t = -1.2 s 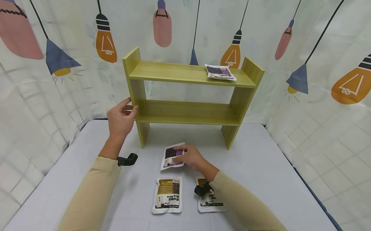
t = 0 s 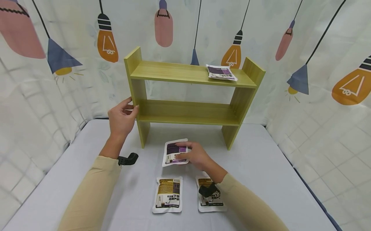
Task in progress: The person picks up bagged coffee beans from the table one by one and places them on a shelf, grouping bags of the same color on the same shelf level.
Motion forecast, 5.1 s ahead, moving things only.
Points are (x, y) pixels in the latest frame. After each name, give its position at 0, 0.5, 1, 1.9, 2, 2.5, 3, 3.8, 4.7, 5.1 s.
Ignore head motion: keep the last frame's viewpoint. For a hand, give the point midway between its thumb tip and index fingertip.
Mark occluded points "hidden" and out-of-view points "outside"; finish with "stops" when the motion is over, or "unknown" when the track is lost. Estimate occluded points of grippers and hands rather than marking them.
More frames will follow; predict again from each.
purple and white coffee bag: (176, 153) (176, 152) (177, 150) (178, 143) (178, 142) (177, 138) (177, 133) (175, 127) (172, 118) (170, 115)
right hand: (169, 153) (170, 152) (171, 150) (173, 143) (173, 142) (174, 138) (173, 133) (172, 127) (169, 119) (167, 116)

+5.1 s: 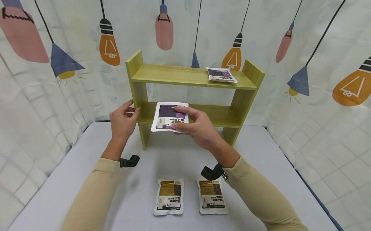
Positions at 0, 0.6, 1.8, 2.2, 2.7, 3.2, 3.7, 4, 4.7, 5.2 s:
purple and white coffee bag: (170, 117) (168, 109) (164, 93) (165, 89) (165, 89) (165, 85) (165, 81) (165, 79) (165, 76) (165, 74)
right hand: (167, 118) (165, 111) (162, 97) (161, 93) (160, 90) (160, 87) (159, 83) (159, 81) (158, 77) (157, 77)

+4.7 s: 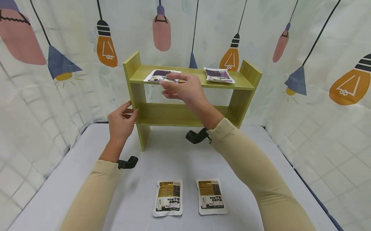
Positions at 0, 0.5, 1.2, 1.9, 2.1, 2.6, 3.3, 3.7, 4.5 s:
right hand: (156, 78) (155, 77) (155, 76) (155, 77) (157, 80) (169, 96) (185, 122) (191, 136) (199, 160)

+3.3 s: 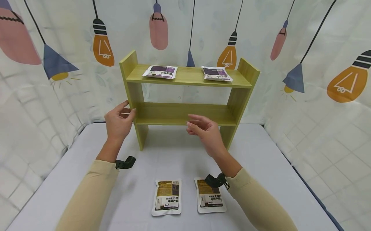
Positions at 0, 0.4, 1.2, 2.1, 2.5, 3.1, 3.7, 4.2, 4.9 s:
right hand: (183, 121) (189, 135) (197, 159) (206, 174) (207, 181) (205, 187) (204, 190) stops

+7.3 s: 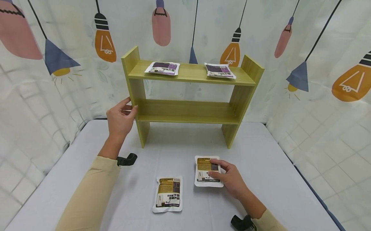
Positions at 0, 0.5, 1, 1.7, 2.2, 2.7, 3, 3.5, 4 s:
yellow and white coffee bag: (209, 171) (209, 167) (210, 161) (212, 152) (213, 147) (215, 143) (215, 139) (216, 135) (217, 131)
right hand: (204, 169) (204, 165) (206, 159) (209, 150) (209, 145) (211, 140) (211, 137) (213, 132) (213, 128)

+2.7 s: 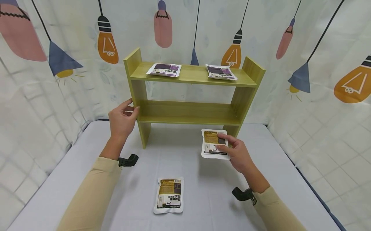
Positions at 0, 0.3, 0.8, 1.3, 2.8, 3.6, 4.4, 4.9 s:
yellow and white coffee bag: (216, 144) (216, 141) (217, 136) (218, 132) (219, 128) (219, 123) (218, 119) (217, 116)
right hand: (212, 142) (213, 138) (214, 133) (214, 129) (215, 131) (216, 126) (215, 124) (215, 121)

